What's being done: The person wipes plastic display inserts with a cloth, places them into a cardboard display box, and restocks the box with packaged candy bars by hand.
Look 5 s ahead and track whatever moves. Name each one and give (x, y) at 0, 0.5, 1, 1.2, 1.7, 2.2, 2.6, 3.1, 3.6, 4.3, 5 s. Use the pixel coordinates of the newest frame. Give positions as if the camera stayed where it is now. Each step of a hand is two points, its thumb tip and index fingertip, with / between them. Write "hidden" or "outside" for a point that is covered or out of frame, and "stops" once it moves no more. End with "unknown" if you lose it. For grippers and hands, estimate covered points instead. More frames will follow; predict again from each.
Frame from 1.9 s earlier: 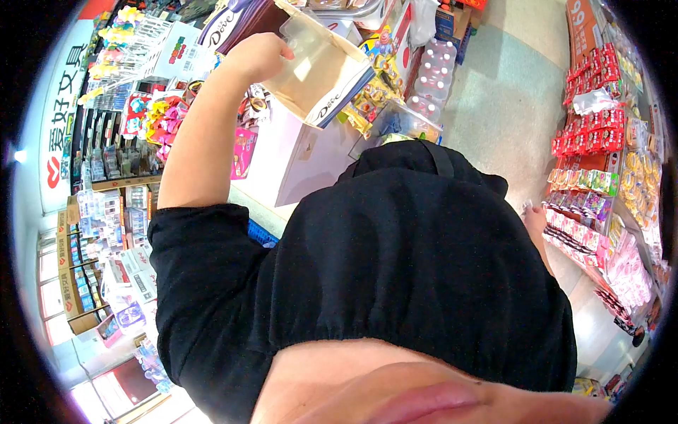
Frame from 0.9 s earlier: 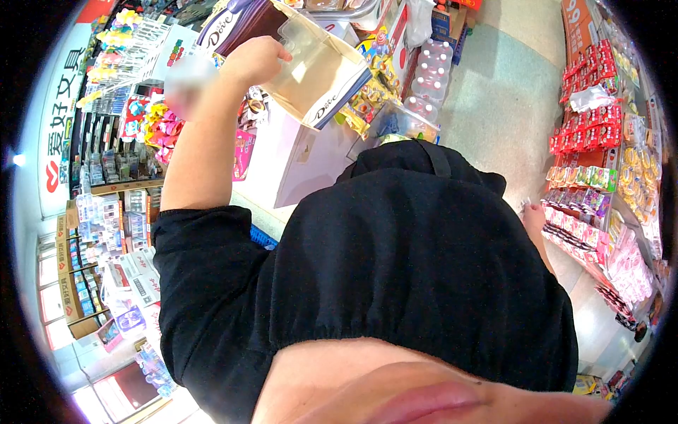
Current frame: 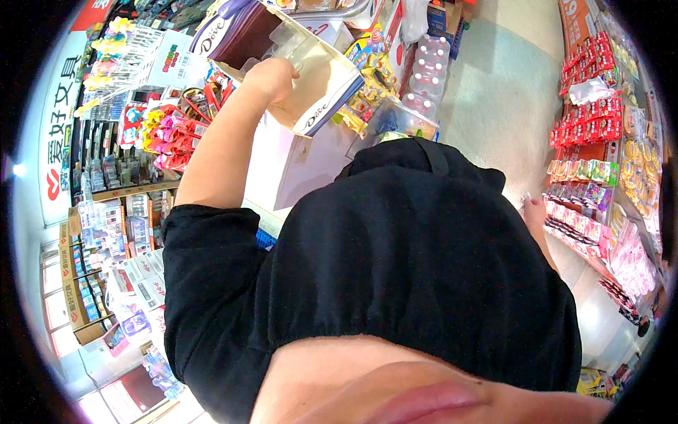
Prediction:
clear plastic display insert: (287, 48) (280, 51) (278, 51) (270, 50) stops
white wiping cloth: (524, 200) (522, 194) (523, 183) (515, 163) (474, 117) (430, 93) (251, 166) (247, 179) stops
white Dove chocolate bar: hidden hidden hidden hidden hidden hidden hidden hidden (214, 92) (439, 38) (452, 34)
left hand: (281, 86)/(295, 75) (282, 91)/(298, 77) (285, 74)/(282, 64) (272, 101)/(265, 91) (312, 111)/(294, 96) (305, 140)/(286, 120) (258, 188)/(247, 180) (271, 173)/(264, 161) unknown
right hand: (525, 198)/(528, 201) (523, 192)/(526, 194) (523, 184)/(527, 187) (514, 161)/(518, 164) (468, 102)/(468, 101) (429, 83)/(427, 79) (254, 160)/(241, 159) (239, 110)/(248, 92) (218, 114)/(220, 78) (428, 39)/(414, 23) (446, 34)/(433, 18)

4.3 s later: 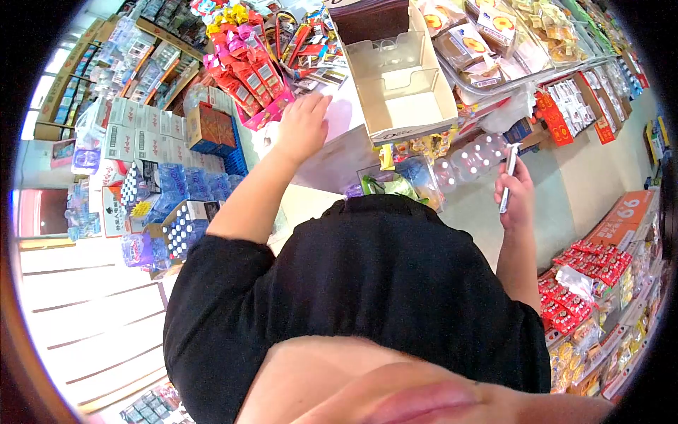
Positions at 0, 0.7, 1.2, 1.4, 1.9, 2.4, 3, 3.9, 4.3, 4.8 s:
white Dove chocolate bar: (509, 180) (520, 188) (443, 141) (409, 128) (390, 126) (323, 195) (218, 178) (225, 160) (246, 158) (300, 142)
white Dove chocolate bar: hidden hidden (307, 97) (329, 119) (346, 133) (317, 199) (215, 180) (222, 162) (242, 160) (298, 145)
bunch of white Dove chocolate bars: hidden hidden hidden hidden hidden hidden (278, 15) (278, 5) (281, 10) (318, 140)
left hand: (324, 122)/(330, 98) (329, 78)/(331, 60) (273, 80)/(306, 59) (291, 97)/(329, 80) (317, 104)/(359, 102) (287, 116)/(342, 116) (195, 168)/(230, 151) (204, 145)/(238, 134) (227, 130)/(263, 121) (280, 107)/(319, 102)
right hand: (501, 175)/(504, 150) (516, 185)/(521, 161) (430, 146)/(435, 94) (407, 130)/(397, 92) (391, 139)/(396, 95) (336, 193)/(314, 183) (281, 21)/(292, 13) (282, 12)/(288, 6) (275, 10)/outside (316, 140)/(307, 111)

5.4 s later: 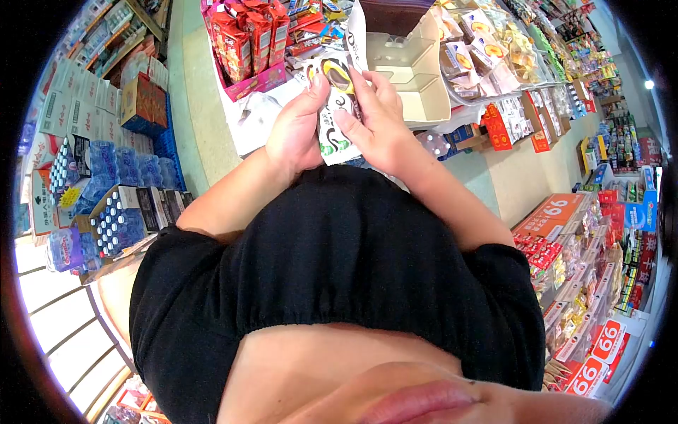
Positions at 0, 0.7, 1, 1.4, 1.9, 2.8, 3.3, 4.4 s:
white Dove chocolate bar: (326, 114) (359, 139) (372, 102) (382, 107) (436, 23) (389, 65) hidden (382, 61)
white Dove chocolate bar: (323, 117) (362, 141) (371, 106) (383, 105) (438, 18) (391, 64) hidden (382, 56)
bunch of white Dove chocolate bars: (338, 109) (354, 138) (369, 96) (379, 107) (420, 25) (381, 67) hidden (382, 65)
left hand: (317, 75)/(351, 76) (333, 92)/(378, 112) (354, 106)/(355, 85) (374, 113)/(361, 82) (418, 22)/outside (378, 65)/(385, 48) (380, 78)/(381, 72) (336, 100)/(335, 93)
right hand: (335, 121)/(357, 70) (372, 113)/(366, 81) (394, 94)/(405, 70) (413, 103)/(413, 91) (440, 129)/(451, 114) (431, 131)/(451, 107) (429, 117)/(440, 95) (441, 129)/(463, 104)

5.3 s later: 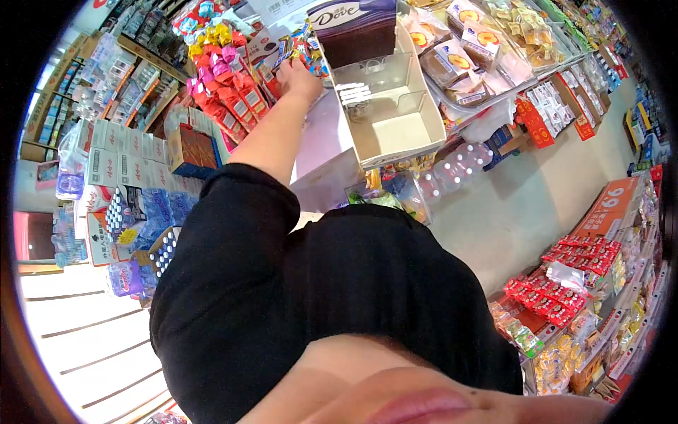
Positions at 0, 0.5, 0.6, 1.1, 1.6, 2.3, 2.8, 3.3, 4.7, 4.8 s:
red candy bars with blue ends: hidden (298, 38) (295, 43) (270, 86) (324, 155) (299, 203) (261, 213) (261, 205) (325, 187) (326, 187)
left hand: (312, 76)/(296, 61) (308, 58)/(301, 53) (308, 46)/(302, 42) (211, 78)/(215, 48) (275, 133)/(296, 126) (254, 184)/(281, 168) (224, 193)/(247, 177) (218, 186)/(237, 170) (307, 170)/(327, 166) (304, 169)/(327, 166)
right hand: (469, 296)/(469, 297) (461, 274)/(459, 279) (466, 265)/(466, 268) (457, 169)/(452, 160) (345, 175)/(340, 168) (295, 227)/(322, 218) (294, 100)/(295, 94) (283, 95)/(285, 89) (339, 175)/(335, 179) (338, 174)/(332, 175)

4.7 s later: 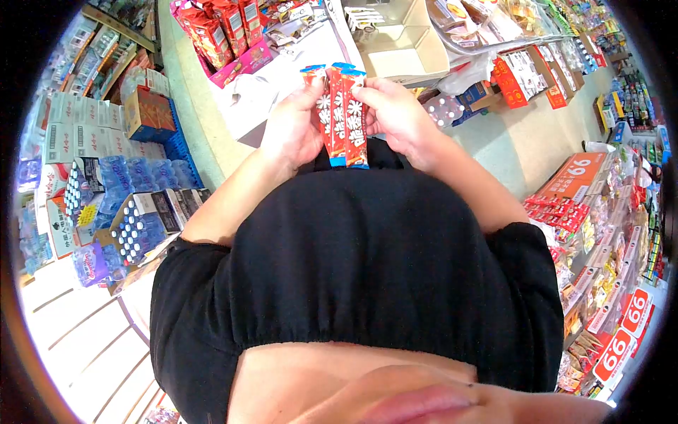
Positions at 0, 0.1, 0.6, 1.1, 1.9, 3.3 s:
red candy bars with blue ends: (320, 111) (322, 112) (327, 126) (340, 120) (383, 81) (374, 3)
red candy bars with blue ends: (347, 117) (349, 115) (330, 127) (343, 122) (392, 84) (379, 3)
left hand: (317, 80)/(340, 76) (313, 78)/(340, 76) (332, 87)/(356, 82) (332, 69)/(381, 79) (347, 84)/(385, 107) (268, 101)/(271, 99)
right hand: (353, 87)/(345, 93) (352, 85)/(341, 89) (341, 96)/(339, 79) (348, 99)/(357, 73) (395, 77)/(386, 50) (466, 64)/(474, 54)

